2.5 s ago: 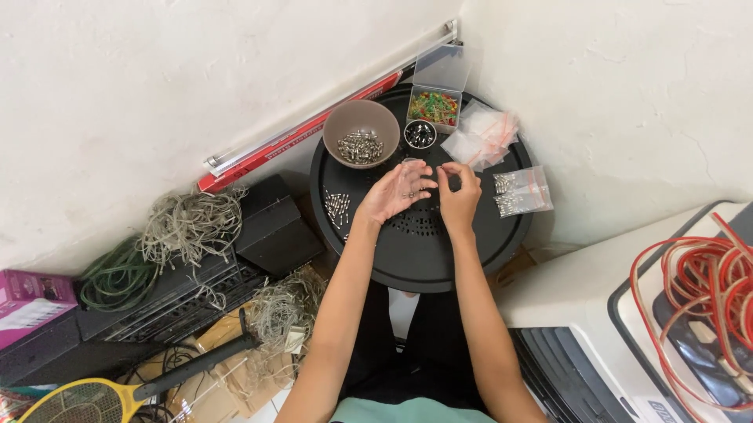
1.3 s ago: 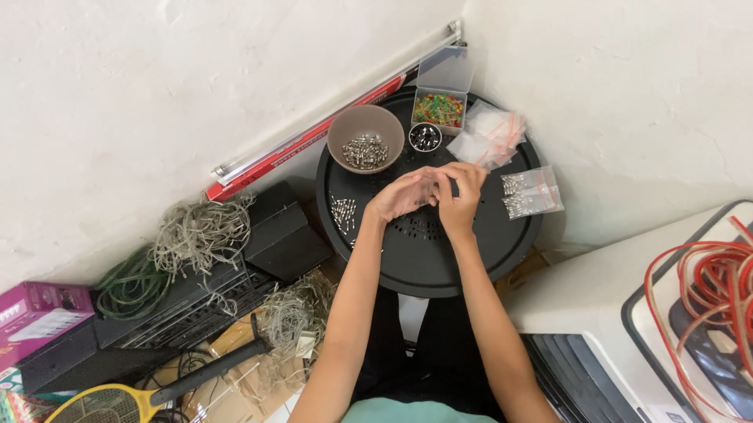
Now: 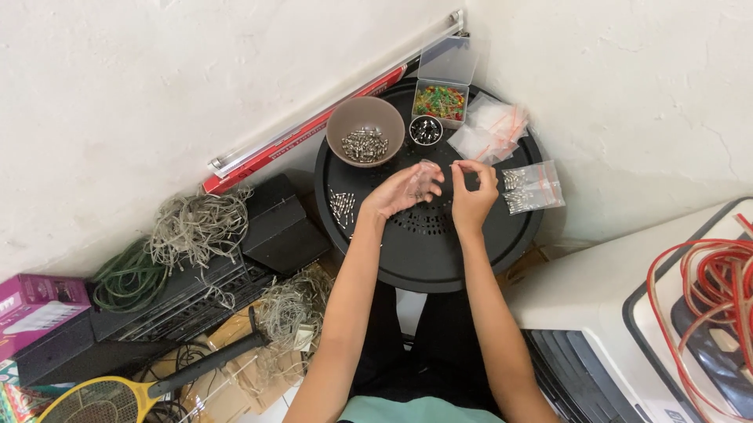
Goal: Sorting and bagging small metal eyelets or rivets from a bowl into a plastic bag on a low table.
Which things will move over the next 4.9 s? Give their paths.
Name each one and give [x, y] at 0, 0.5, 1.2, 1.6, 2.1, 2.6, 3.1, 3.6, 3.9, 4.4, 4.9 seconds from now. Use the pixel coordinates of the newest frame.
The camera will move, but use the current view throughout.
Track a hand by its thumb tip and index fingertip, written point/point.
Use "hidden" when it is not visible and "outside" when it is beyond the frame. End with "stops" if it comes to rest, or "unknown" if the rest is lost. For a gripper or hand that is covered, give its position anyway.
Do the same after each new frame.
small clear zip bag of metal pieces: [421, 181] [421, 179] [396, 168] [405, 171] [422, 185] [414, 176] [403, 166] [404, 167] [403, 168] [400, 165] [408, 171]
left hand: [416, 164]/[438, 167] [412, 160]/[438, 166] [375, 151]/[405, 143] [390, 153]/[418, 149] [425, 172]/[439, 174] [410, 158]/[432, 161] [385, 148]/[413, 145] [386, 150]/[413, 146] [386, 150]/[413, 147] [383, 149]/[410, 144] [400, 157]/[422, 153]
right hand: [456, 163]/[458, 164] [455, 161]/[449, 162] [427, 184]/[426, 179] [431, 181]/[431, 177] [442, 167]/[447, 169] [445, 172]/[438, 175] [423, 181]/[424, 172] [423, 180]/[425, 173] [421, 182]/[426, 175] [425, 176]/[424, 174] [423, 147]/[418, 144]

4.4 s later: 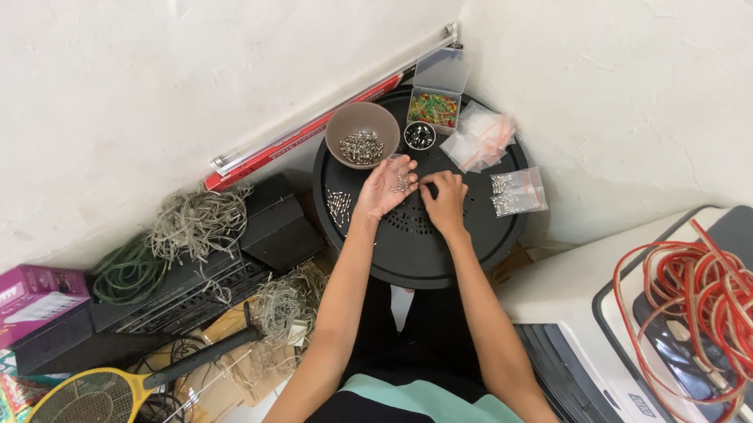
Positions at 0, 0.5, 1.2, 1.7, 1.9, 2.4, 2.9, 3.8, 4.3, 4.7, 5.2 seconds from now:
small clear zip bag of metal pieces: [399, 174] [406, 180] [398, 176] [384, 176] [388, 177] [405, 183] [413, 187] [420, 211] [413, 195] [412, 186] [414, 192]
left hand: [383, 159]/[408, 155] [399, 166]/[419, 163] [379, 162]/[405, 155] [359, 164]/[387, 154] [367, 164]/[395, 154] [396, 168]/[419, 167] [409, 174]/[425, 173] [416, 198]/[442, 205] [407, 180]/[430, 179] [407, 173]/[426, 173] [410, 177]/[430, 177]
right hand: [422, 185]/[421, 183] [421, 158]/[417, 156] [435, 174]/[426, 169] [406, 185]/[410, 174] [408, 186]/[411, 178] [433, 171]/[433, 168] [423, 169]/[422, 168] [410, 179]/[411, 171] [418, 174]/[417, 170] [429, 165]/[435, 154] [433, 157]/[425, 152]

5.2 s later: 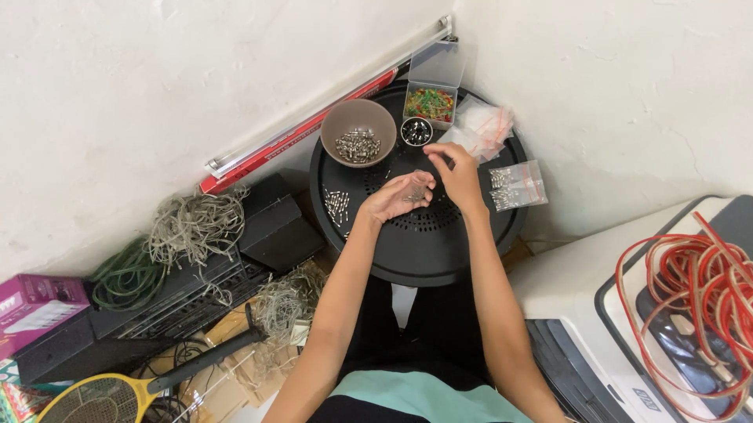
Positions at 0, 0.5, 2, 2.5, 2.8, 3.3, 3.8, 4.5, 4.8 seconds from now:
small clear zip bag of metal pieces: [413, 190] [405, 184] [413, 177] [412, 177] [428, 166] stops
left hand: [408, 176]/[429, 175] [391, 170]/[418, 168] [401, 163]/[424, 161] [401, 163]/[424, 158] [418, 168]/[434, 153] [434, 178]/[439, 154] [433, 175]/[439, 156] [431, 174]/[435, 161] [430, 176]/[434, 166]
right hand: [431, 154]/[423, 150] [395, 183]/[393, 171] [447, 156]/[444, 154] [412, 184]/[413, 186] [426, 175]/[428, 176] [433, 174]/[430, 174] [432, 175]/[434, 174] [435, 170]/[438, 168] [437, 170]/[440, 164]

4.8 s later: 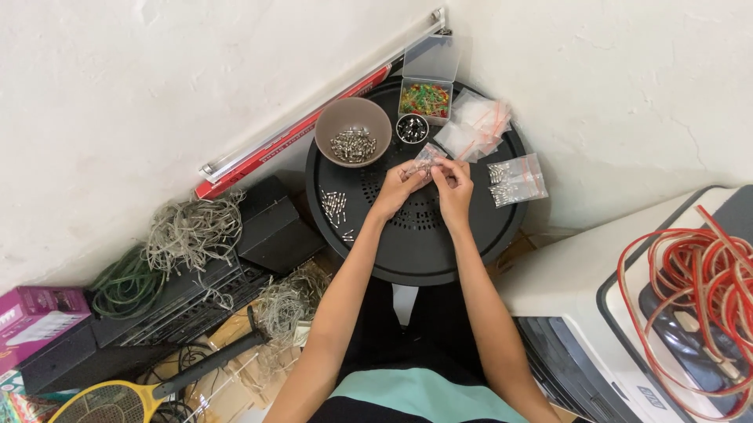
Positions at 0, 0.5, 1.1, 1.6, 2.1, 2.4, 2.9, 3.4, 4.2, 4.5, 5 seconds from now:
small clear zip bag of metal pieces: [425, 162] [425, 164] [431, 162] [437, 166] [436, 168] [438, 168] [436, 171] [435, 172] [436, 173] [436, 173] [429, 185]
left hand: [427, 170]/[431, 161] [429, 169]/[431, 164] [433, 176]/[433, 165] [431, 170]/[435, 163] [426, 168]/[434, 163] [427, 170]/[434, 165] [428, 171]/[432, 168] [428, 172]/[429, 172] [431, 176]/[429, 173] [428, 173]/[429, 167] [432, 179]/[430, 179]
right hand: [434, 165]/[437, 158] [434, 164]/[435, 160] [438, 161]/[439, 159] [447, 162]/[447, 158] [450, 160]/[450, 159] [452, 160]/[453, 160] [446, 160]/[446, 161] [444, 162]/[446, 162] [446, 164]/[448, 164] [446, 164]/[446, 164] [430, 173]/[431, 170]

